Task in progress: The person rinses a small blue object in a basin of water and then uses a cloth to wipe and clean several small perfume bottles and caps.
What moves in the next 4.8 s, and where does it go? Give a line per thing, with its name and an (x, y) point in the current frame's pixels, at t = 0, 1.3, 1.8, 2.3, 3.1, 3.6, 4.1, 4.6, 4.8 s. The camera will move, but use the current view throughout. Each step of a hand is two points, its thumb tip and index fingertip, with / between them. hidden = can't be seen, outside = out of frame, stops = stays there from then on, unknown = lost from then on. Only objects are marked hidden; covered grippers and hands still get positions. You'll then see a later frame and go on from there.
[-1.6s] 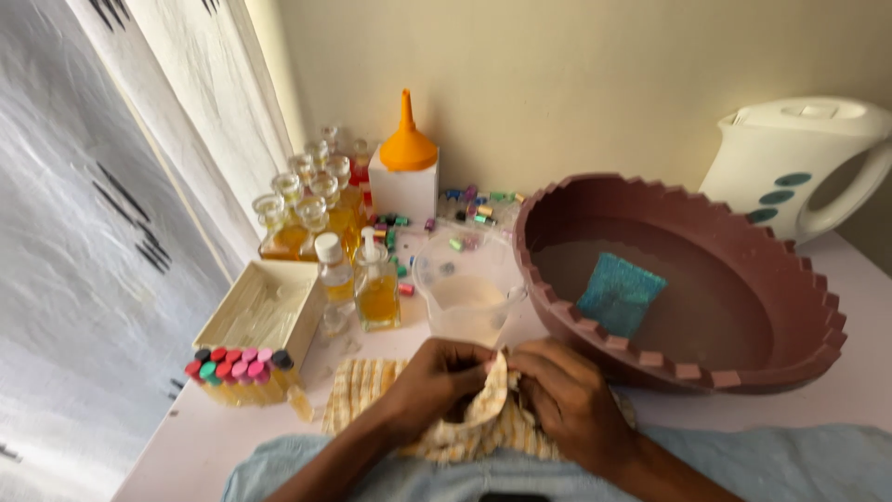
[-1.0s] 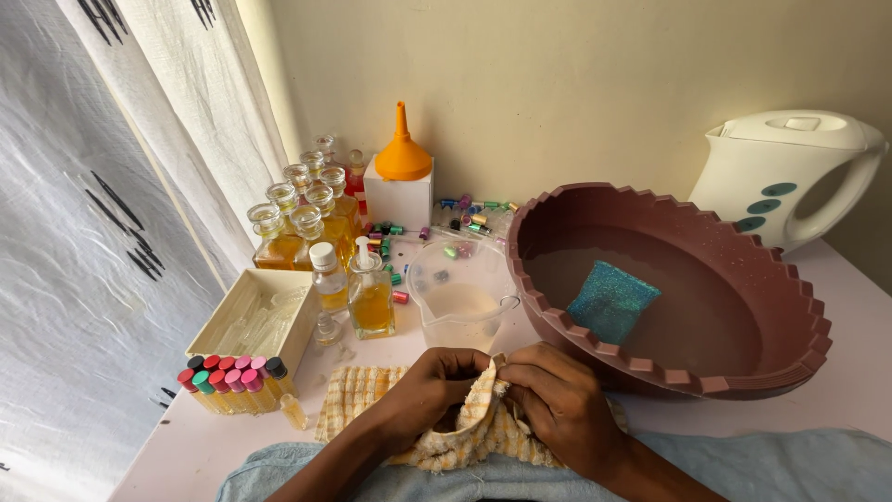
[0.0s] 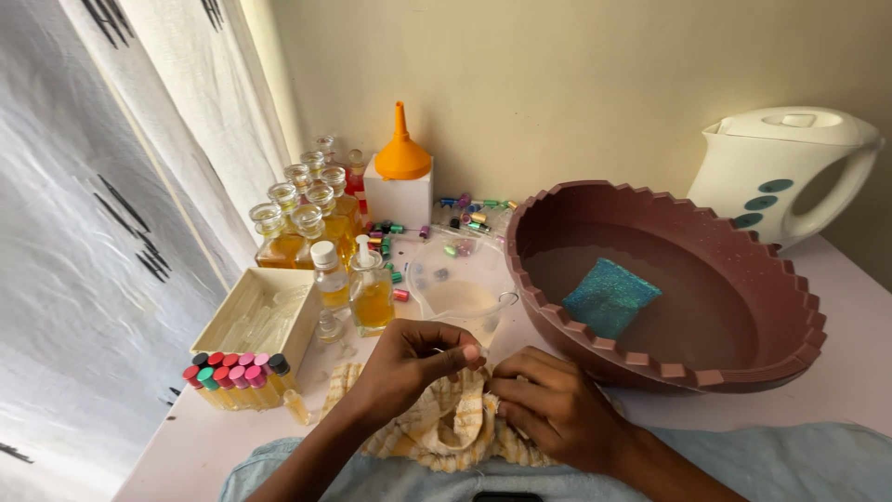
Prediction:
small uncapped perfume vial: (295, 406) (295, 406) (295, 406) (299, 402) (506, 364) (501, 370) (503, 380) (510, 392) (509, 395)
small clear roller plug: hidden (514, 386) (500, 385) (503, 381) (515, 349) (509, 355) (507, 344) (513, 363) (513, 366)
left hand: (480, 351)/(478, 364) (403, 335)/(394, 378) (292, 418)/(315, 373) (303, 419)/(297, 403) (510, 377)/(507, 359) (510, 383)/(506, 359) (507, 382)/(509, 360) (510, 395)/(523, 375) (511, 397)/(524, 381)
right hand: (496, 402)/(490, 392) (521, 391)/(517, 392) (507, 389)/(505, 384) (504, 385)/(505, 380) (526, 358)/(514, 338) (517, 362)/(512, 350) (494, 419)/(518, 321) (493, 411)/(503, 343) (498, 406)/(502, 349)

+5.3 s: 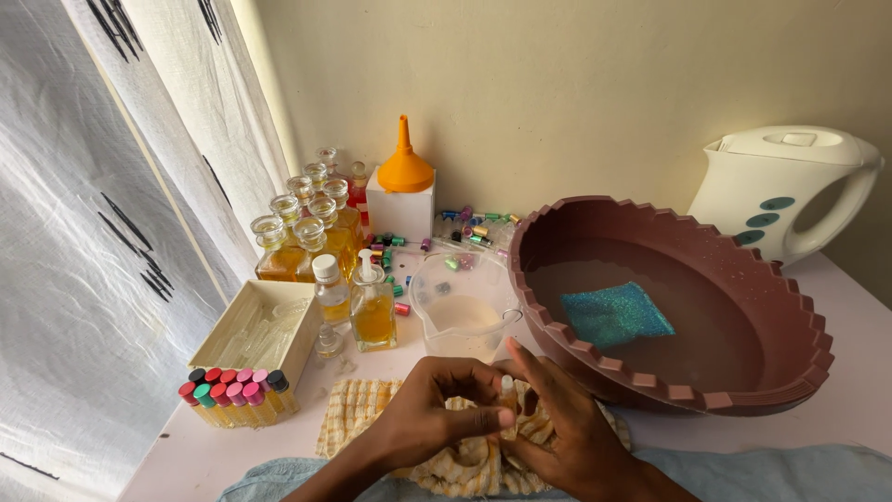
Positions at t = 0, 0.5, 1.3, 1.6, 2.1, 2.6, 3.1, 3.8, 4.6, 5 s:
small uncapped perfume vial: (507, 410) (388, 437) (277, 429) (287, 434) stops
small clear roller plug: (507, 382) (368, 411) hidden hidden hidden hidden hidden hidden hidden hidden
metallic pink bottle cap: hidden hidden hidden hidden hidden hidden hidden hidden (473, 212) (495, 213)
left hand: (514, 419)/(503, 408) (381, 442)/(388, 431) (267, 445)/(280, 424) (270, 439)/(281, 415) (371, 312)/(376, 288) (397, 295)/(409, 274) (416, 211)/(418, 161) (405, 280)/(412, 272) (486, 202)/(473, 209) (503, 237)/(503, 236)
right hand: (496, 431)/(515, 340) (492, 426)/(510, 343) (489, 421)/(488, 359) (488, 420)/(486, 360) (492, 420)/(487, 372) (497, 420)/(495, 392) (494, 420)/(490, 393) (495, 429)/(491, 407) stops

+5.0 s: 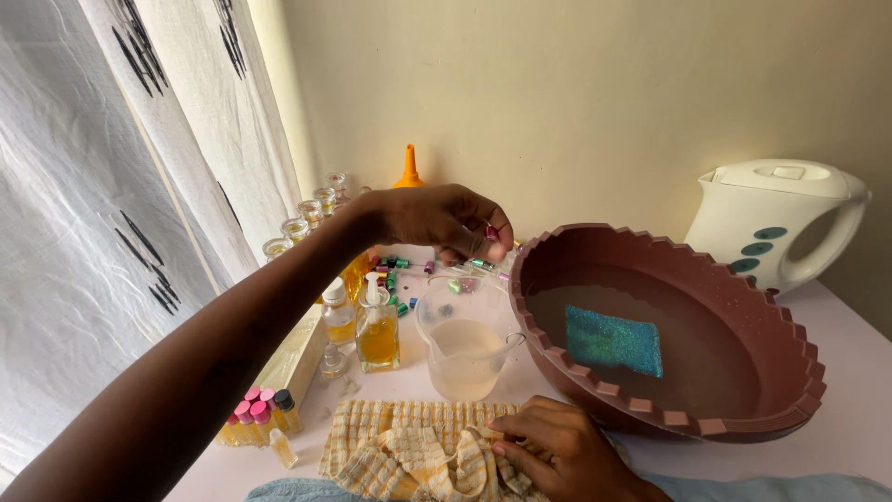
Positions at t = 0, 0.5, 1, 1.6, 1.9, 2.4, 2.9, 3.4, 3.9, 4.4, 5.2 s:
metallic pink bottle cap: (491, 233) hidden hidden (477, 323) hidden hidden hidden hidden hidden (498, 287) (497, 305)
thin hooked metal wire: (514, 339) (514, 339) (514, 339) (514, 339) (514, 328) (515, 311) (520, 261) (521, 251) (519, 258) (515, 277) hidden
left hand: (498, 256)/(499, 255) (466, 347)/(464, 335) (473, 339)/(479, 334) (471, 324)/(463, 322) (470, 348)/(475, 348) (466, 346)/(474, 343) (500, 309)/(496, 306) (504, 293)/(492, 300) (502, 288)/(505, 286) (503, 297)/(502, 261) (496, 309)/(503, 305)
right hand: (492, 448)/(490, 427) (494, 451)/(492, 431) (495, 448)/(491, 427) (518, 355)/(514, 333) (513, 346)/(519, 342) (532, 311)/(545, 312) (539, 255)/(529, 242) (540, 238)/(534, 227) (543, 247)/(536, 237) (524, 279)/(517, 261) (522, 282)/(517, 278)

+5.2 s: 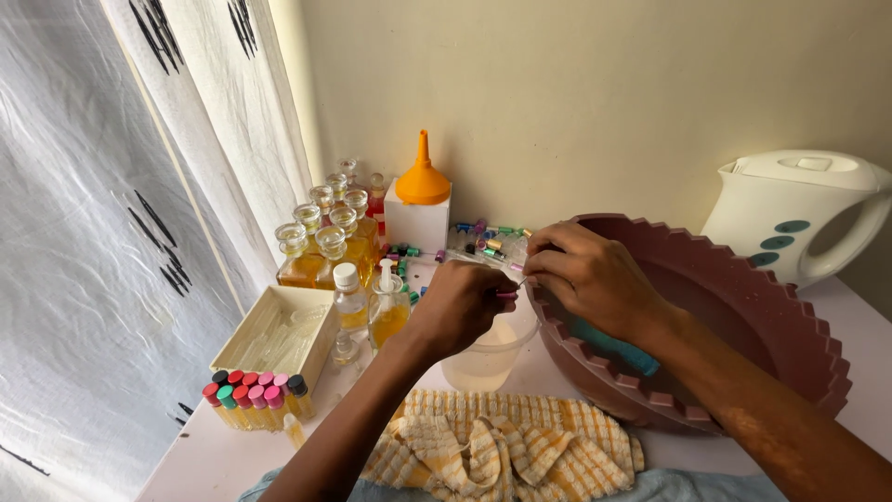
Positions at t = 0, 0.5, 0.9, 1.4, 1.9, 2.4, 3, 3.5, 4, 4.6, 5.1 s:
metallic pink bottle cap: (507, 296) (517, 235) (501, 236) (514, 236) (506, 278) (510, 230) (505, 232) (504, 227) (496, 233) stops
left hand: (506, 300)/(513, 296) (517, 238)/(523, 229) (501, 235)/(504, 223) (508, 244)/(523, 241) (496, 292)/(507, 287) (512, 231)/(511, 226) (511, 241)/(509, 229) (513, 247)/(502, 230) (504, 243)/(507, 228) (508, 247)/(504, 231) (508, 245)/(502, 235)
right hand: (534, 273)/(529, 269) (531, 252)/(530, 241) (518, 244)/(517, 242) (533, 242)/(528, 237) (525, 268)/(525, 269) (515, 259)/(525, 266) (519, 257)/(521, 253) (537, 228)/(536, 232) (530, 241)/(518, 247) (536, 238)/(520, 243) (537, 240)/(523, 252)

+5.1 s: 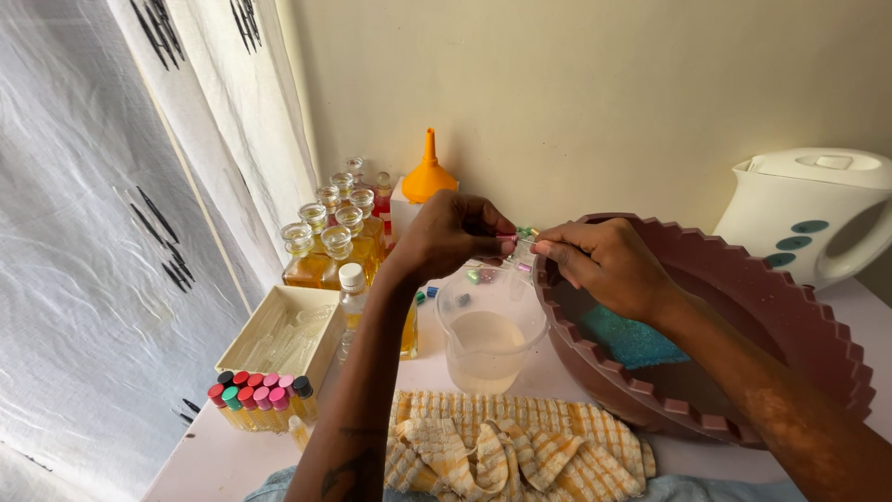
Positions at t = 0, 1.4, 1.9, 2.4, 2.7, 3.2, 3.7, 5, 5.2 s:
metallic pink bottle cap: (506, 240) (513, 238) (513, 235) (516, 235) (519, 237) (518, 234) (519, 241) (528, 255) (515, 254)
thin hooked metal wire: (527, 241) (532, 239) (532, 244) (538, 238) (537, 237) (536, 238) (534, 242) (544, 248) (543, 245)
left hand: (518, 247)/(511, 236) (521, 236)/(524, 238) (522, 246)/(521, 229) (526, 251)/(522, 225) (525, 234)/(526, 241) (530, 233)/(527, 236) (524, 242)/(524, 242) (529, 263)/(528, 259) (523, 262)/(520, 255)
right hand: (548, 242)/(533, 253) (548, 243)/(534, 238) (545, 254)/(536, 260) (550, 239)/(547, 234) (552, 239)/(546, 237) (552, 241)/(545, 245) (548, 240)/(543, 247) (555, 241)/(551, 238) (537, 254)/(535, 249)

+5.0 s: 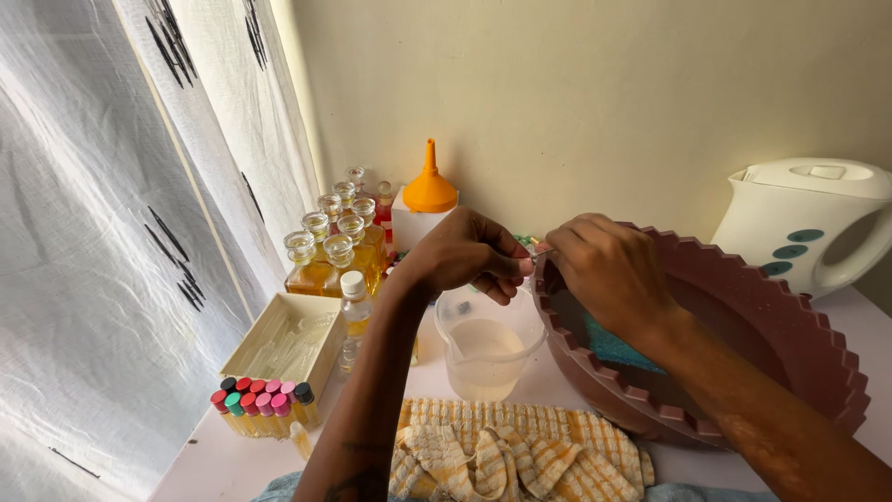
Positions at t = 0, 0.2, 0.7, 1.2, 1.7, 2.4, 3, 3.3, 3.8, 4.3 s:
metallic pink bottle cap: (527, 262) (514, 262) (527, 250) (525, 236) (513, 220) (512, 227) (516, 227) (515, 240) (508, 272) hidden
thin hooked metal wire: (542, 255) (542, 253) (540, 247) (539, 240) (551, 231) (549, 233) (534, 238) (534, 247) (529, 268) (541, 255)
left hand: (528, 270)/(527, 266) (522, 269)/(519, 262) (531, 252)/(528, 259) (534, 247)/(530, 239) (524, 233)/(518, 224) (521, 230)/(515, 231) (520, 218)/(514, 248) (520, 235)/(515, 260) (512, 275)/(519, 268) (494, 285)/(499, 294)
right hand: (553, 249)/(550, 245) (536, 262)/(534, 256) (546, 248)/(539, 250) (548, 241)/(541, 240) (564, 212)/(562, 262) (577, 199)/(545, 247) (552, 231)/(535, 253) (547, 253)/(538, 245) (543, 264)/(537, 264) (566, 253)/(562, 256)

